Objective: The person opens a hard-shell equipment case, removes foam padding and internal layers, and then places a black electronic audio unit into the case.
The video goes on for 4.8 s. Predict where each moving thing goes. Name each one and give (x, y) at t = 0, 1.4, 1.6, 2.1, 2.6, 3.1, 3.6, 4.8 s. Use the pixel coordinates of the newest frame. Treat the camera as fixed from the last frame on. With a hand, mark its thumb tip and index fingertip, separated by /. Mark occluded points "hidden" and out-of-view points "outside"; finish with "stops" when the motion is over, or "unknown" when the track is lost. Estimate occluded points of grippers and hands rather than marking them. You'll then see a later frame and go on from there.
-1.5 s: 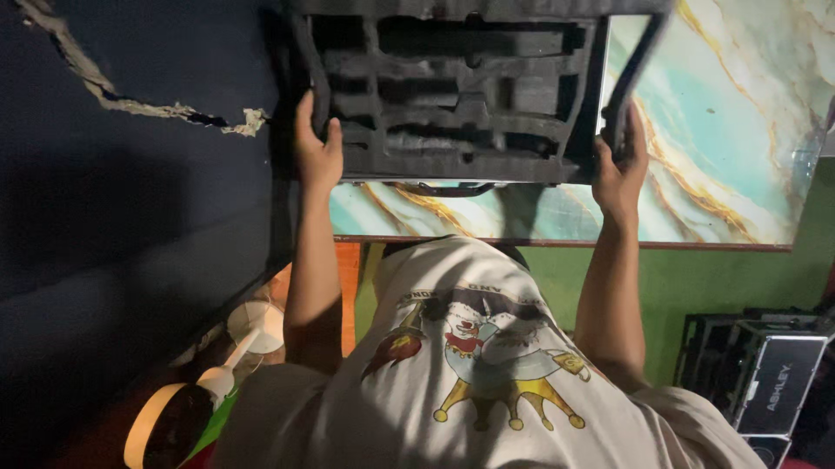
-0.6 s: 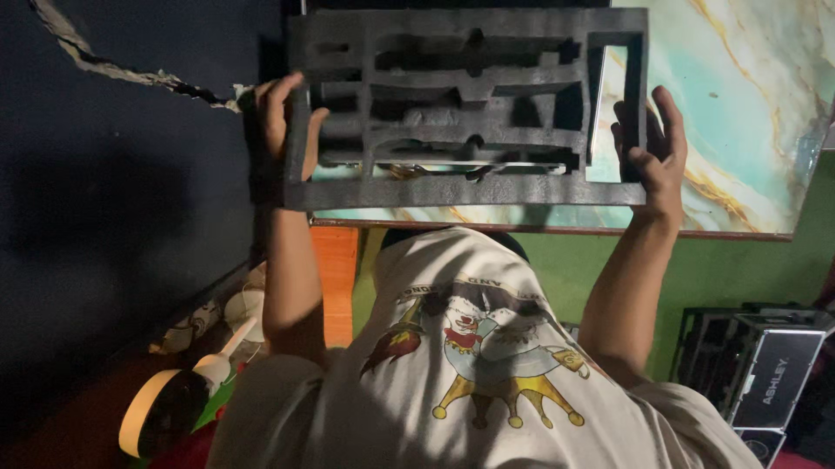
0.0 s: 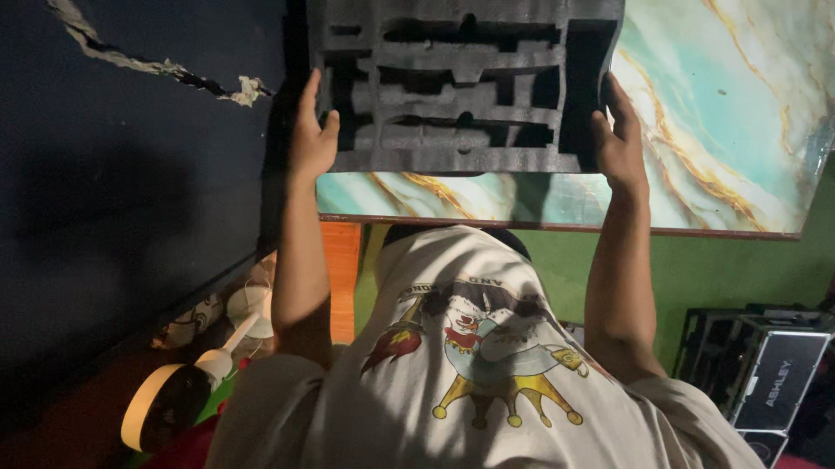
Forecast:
slotted dark foam insert: (463, 78) (463, 69) (460, 71) (478, 68) stops
left hand: (336, 111)/(317, 71) (420, 74)/(407, 23) (426, 82)/(406, 27) (471, 175)/(476, 138) (558, 264)/(585, 227) (612, 450)/(642, 440) outside (577, 382)/(582, 378)
right hand: (597, 118)/(609, 74) (517, 86)/(537, 28) (514, 87)/(534, 36) (496, 166)/(506, 129) (567, 262)/(596, 234) (611, 446)/(640, 446) outside (563, 402)/(566, 401)

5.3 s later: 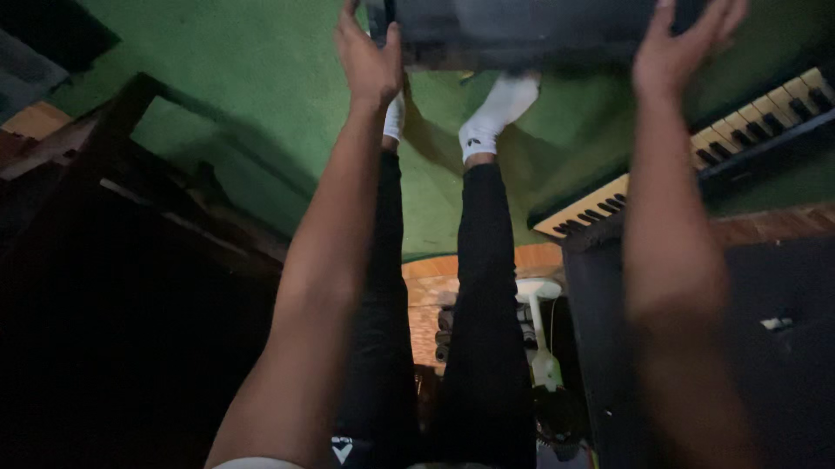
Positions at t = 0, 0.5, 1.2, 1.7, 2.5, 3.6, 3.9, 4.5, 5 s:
shallow grey foam tray: (528, 26) (537, 5) (626, 207) outside outside outside outside outside outside
left hand: (391, 25)/outside (393, 77)/(360, 44) (307, 265)/(210, 246) outside outside outside outside outside outside
right hand: (667, 20)/outside (678, 33)/outside outside unknown

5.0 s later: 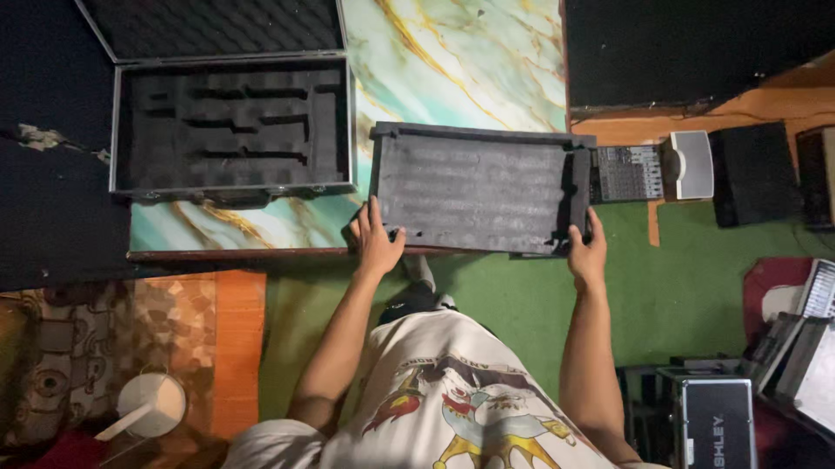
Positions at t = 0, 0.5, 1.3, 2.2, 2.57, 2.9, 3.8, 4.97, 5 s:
left hand: (402, 230)/(372, 198) (402, 227)/(357, 197) (438, 233)/(421, 198) (429, 321)/(436, 309) (432, 361)/(439, 341) (379, 424)/(392, 402) outside outside outside
right hand: (572, 228)/(588, 208) (565, 222)/(594, 203) (484, 221)/(488, 202) (450, 333)/(444, 317) (452, 363)/(448, 344) (402, 431)/(401, 410) outside outside outside

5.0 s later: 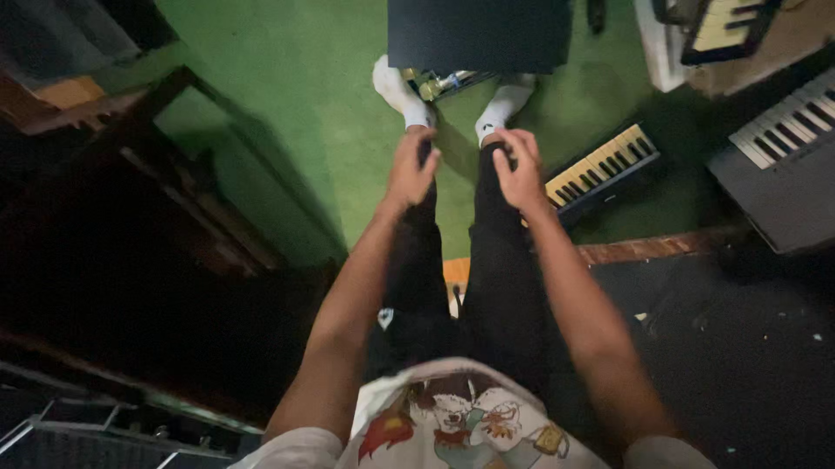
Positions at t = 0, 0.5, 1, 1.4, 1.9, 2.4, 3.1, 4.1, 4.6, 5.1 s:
black electronic audio unit: (479, 31) (479, 31) (471, 63) (476, 57) (480, 81) (500, 220) (345, 388) (215, 447) outside outside
left hand: (436, 152)/(430, 130) (406, 65)/(395, 50) (401, 43)/(398, 50) (402, 49)/(379, 39) (397, 96)/(382, 87) (394, 242)/(378, 222) (323, 412)/(317, 388) outside outside outside
right hand: (497, 153)/(497, 131) (546, 66)/(555, 44) (539, 64)/(575, 47) (540, 68)/(577, 39) (547, 109)/(596, 63) (601, 230)/(673, 168) (410, 384)/(373, 359) (92, 427)/(123, 345) outside outside

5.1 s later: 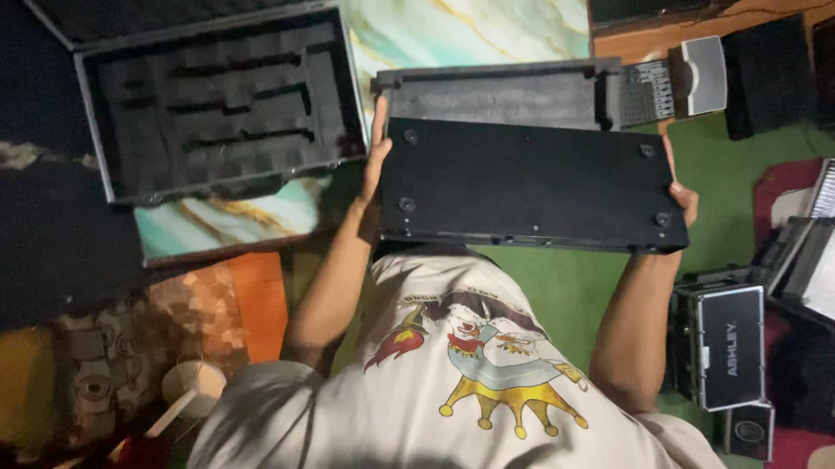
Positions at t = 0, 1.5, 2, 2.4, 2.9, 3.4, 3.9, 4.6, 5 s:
black electronic audio unit: (528, 185) (507, 118) (508, 113) (504, 111) (495, 110) (494, 109) (495, 106) (503, 107) (503, 112)
left hand: (387, 145)/(389, 108) (407, 118)/(388, 98) (406, 122)/(384, 102) (400, 133)/(377, 107) (410, 143)/(385, 110) (429, 134)/(391, 106) (425, 128)/(393, 100) (489, 162)/(471, 122) (491, 162)/(471, 123)
right hand: (674, 191)/(658, 141) (595, 113)/(613, 83) (595, 104)/(606, 73) (589, 92)/(600, 58) (574, 85)/(590, 52) (539, 107)/(544, 75) (537, 105)/(544, 73) (511, 152)/(519, 118) (509, 152)/(518, 119)

